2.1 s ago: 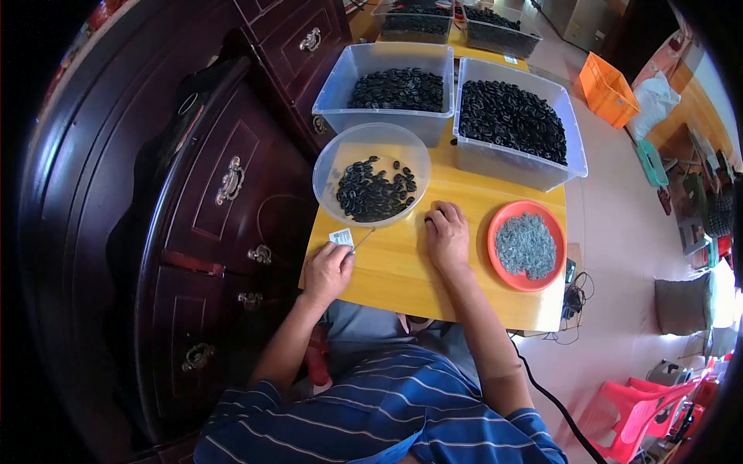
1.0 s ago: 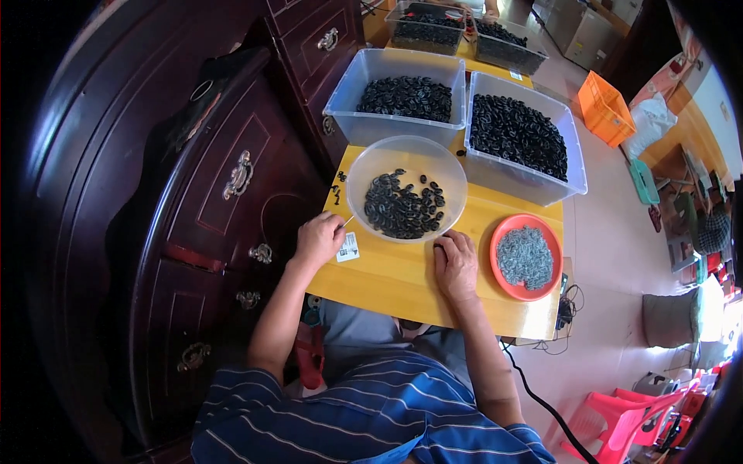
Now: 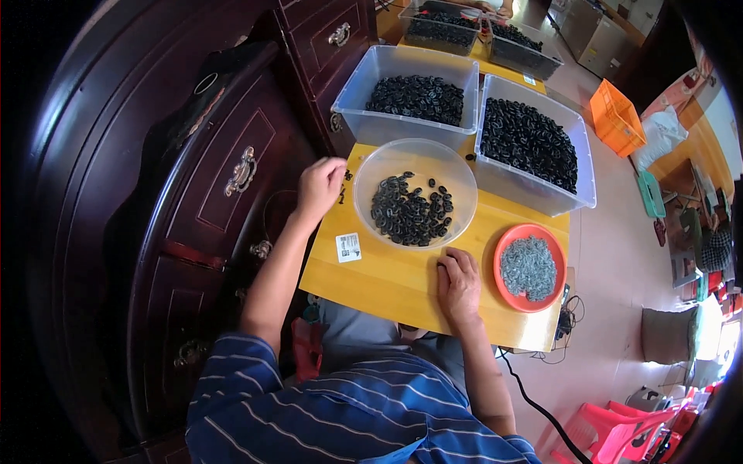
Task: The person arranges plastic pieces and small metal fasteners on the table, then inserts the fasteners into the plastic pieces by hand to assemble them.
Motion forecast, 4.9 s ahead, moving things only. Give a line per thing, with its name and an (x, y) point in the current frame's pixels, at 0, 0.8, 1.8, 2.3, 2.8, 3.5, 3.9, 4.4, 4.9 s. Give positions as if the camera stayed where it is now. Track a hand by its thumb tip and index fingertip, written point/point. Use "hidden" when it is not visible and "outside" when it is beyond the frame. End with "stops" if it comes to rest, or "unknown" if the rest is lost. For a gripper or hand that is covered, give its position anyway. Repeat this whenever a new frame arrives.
round clear plastic bowl: (414, 195) (414, 195) (414, 195) (398, 200) (385, 205) (386, 215) stops
small bunch of black plastic pieces: hidden hidden (445, 355) (460, 285) hidden hidden hidden hidden hidden
left hand: (344, 169)/(346, 166) (455, 311)/(470, 269) (425, 292)/(435, 273) (365, 248)/(371, 244) (357, 254)/(361, 250) (515, 153)/(517, 140) (526, 181)/(519, 146) (516, 170)/(513, 156) (519, 165)/(514, 153)
right hand: (443, 268)/(443, 260) (462, 342)/(443, 343) (448, 336)/(441, 343) (466, 255)/(461, 263) (458, 178)/(432, 173) (505, 224)/(500, 217) (483, 241)/(476, 238) (495, 202)/(518, 181) (491, 204)/(511, 182)

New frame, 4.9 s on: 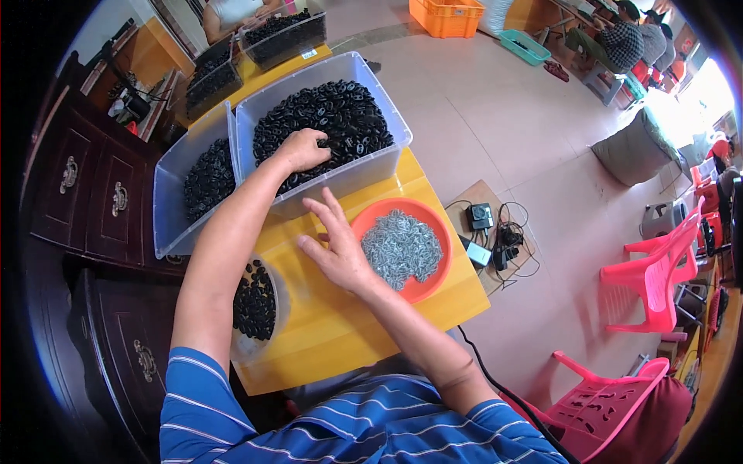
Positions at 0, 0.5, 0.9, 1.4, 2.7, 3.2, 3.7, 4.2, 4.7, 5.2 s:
round clear plastic bowl: (255, 302) (253, 303) (246, 305) (234, 303) stops
handful of black plastic pieces: (322, 143) (302, 135) (298, 131) (279, 149) (336, 279) (336, 273) (335, 273) (328, 284) stops
left hand: (332, 154)/(323, 145) (318, 139)/(306, 144) (315, 136)/(297, 128) (307, 152)/(296, 141) (328, 287)/(327, 265) (325, 283)/(332, 263) (327, 293)/(327, 274) (322, 314)/(323, 299) (339, 333)/(344, 316) (343, 339)/(350, 318)
right hand: (302, 238)/(308, 198) (285, 340)/(277, 300) (278, 350)/(266, 309) (309, 342)/(300, 321) (431, 324)/(428, 318) (424, 353)/(424, 349) (407, 329)/(407, 317) (389, 321)/(388, 303) (415, 355)/(410, 353) (412, 319)/(412, 313)

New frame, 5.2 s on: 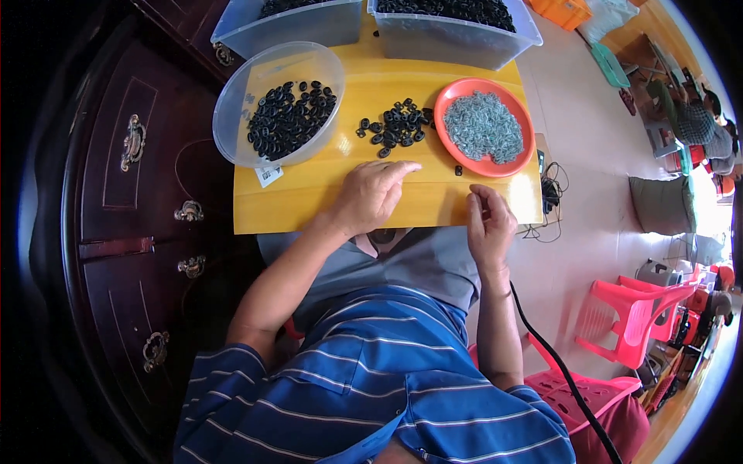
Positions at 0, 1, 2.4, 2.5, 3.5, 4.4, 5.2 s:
left hand: (400, 184)/(420, 163) (395, 161)/(405, 159) (338, 180)/(344, 175) (340, 180)/(346, 175) (331, 202)/(333, 197) (347, 195)/(335, 211) (346, 194)/(337, 210)
right hand: (475, 198)/(476, 191) (476, 183)/(479, 180) (417, 226)/(416, 229) (419, 227)/(418, 230) (430, 134)/(432, 130) (433, 103)/(438, 96) (435, 104)/(439, 96)

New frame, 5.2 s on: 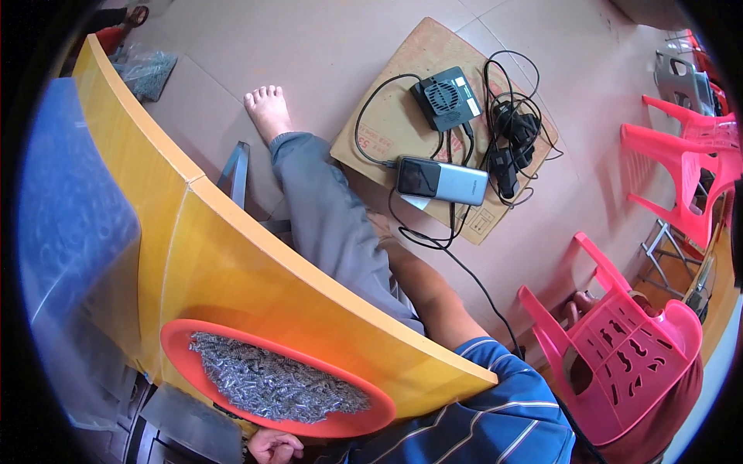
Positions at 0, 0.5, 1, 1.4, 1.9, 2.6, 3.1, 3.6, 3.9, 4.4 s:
left hand: (284, 442)/(292, 446) (283, 442)/(286, 437) (284, 440)/(278, 426) (286, 437)/(282, 424) (293, 425)/(292, 416) (342, 412)/(322, 411) (352, 418)/(322, 418) (357, 420)/(350, 426) (363, 442)/(359, 443) (392, 458)/(392, 452)
right hand: (258, 109)/(253, 95) (257, 109)/(251, 94) (368, 233)/(372, 230) (376, 232)/(379, 231) (396, 264)/(394, 258) (413, 377)/(422, 340) (411, 445)/(397, 425) (400, 446)/(386, 434) (391, 448)/(384, 446) (400, 450)/(402, 457)

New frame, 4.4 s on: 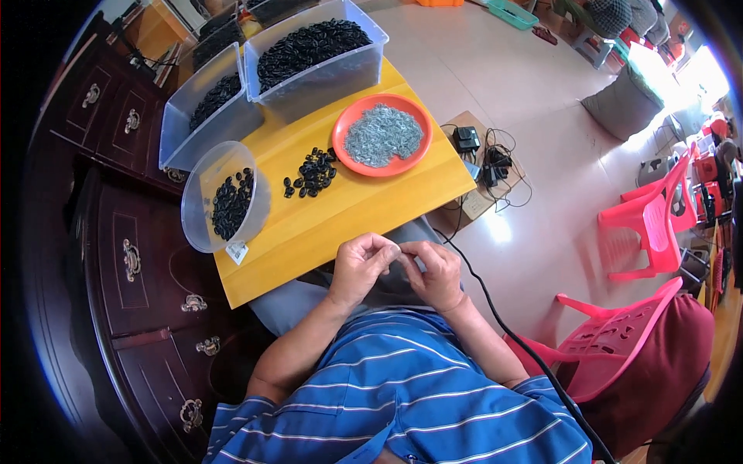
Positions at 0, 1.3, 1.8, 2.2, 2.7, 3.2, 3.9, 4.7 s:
black plastic cord-lock shell: (401, 252) (416, 243) (416, 243) (417, 239) (417, 237) (415, 234) (418, 230) (403, 222)
left hand: (396, 247)/(396, 252) (385, 184)/(382, 169) (384, 194)/(385, 179) (383, 194)/(383, 180) (381, 195)/(383, 181) (375, 196)/(375, 185) (377, 190)/(373, 186) (376, 160)/(371, 160)
right hand: (401, 258)/(404, 251) (418, 248)/(416, 238) (422, 241)/(419, 242) (422, 237)/(419, 239) (423, 236)/(419, 238) (422, 233)/(418, 235) (425, 230)/(420, 230) (410, 219)/(404, 224)

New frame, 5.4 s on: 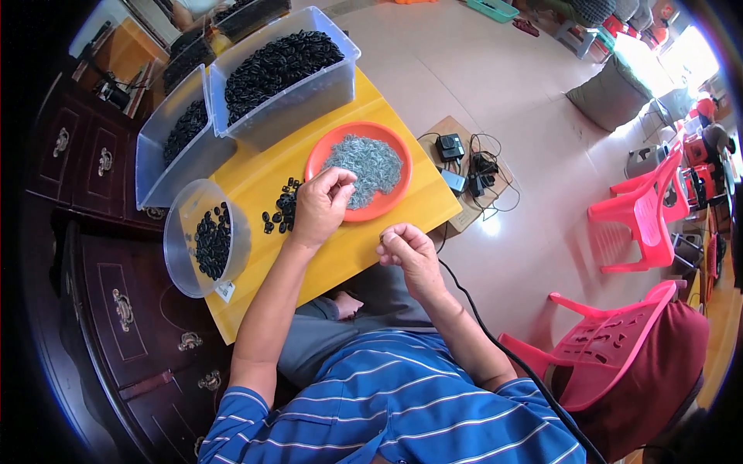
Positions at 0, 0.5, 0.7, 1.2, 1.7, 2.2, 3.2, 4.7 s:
black plastic cord-lock shell: (382, 239) (371, 240) (366, 245) (360, 252) (357, 254) (358, 254) (340, 257) (346, 241)
small metal spring: (352, 182) (363, 239) (360, 245) (352, 252) (349, 255) (351, 254) (336, 257) (342, 241)
left hand: (350, 187)/(351, 181) (360, 243)/(360, 228) (357, 245)/(355, 230) (347, 253)/(348, 235) (344, 253)/(346, 235) (345, 255)/(345, 236) (329, 256)/(329, 239) (321, 233)/(315, 229)
right hand: (388, 235)/(383, 239) (377, 239)/(373, 235) (372, 244)/(367, 240) (367, 250)/(362, 246) (362, 253)/(358, 249) (364, 255)/(361, 249) (344, 259)/(345, 256) (349, 242)/(347, 236)

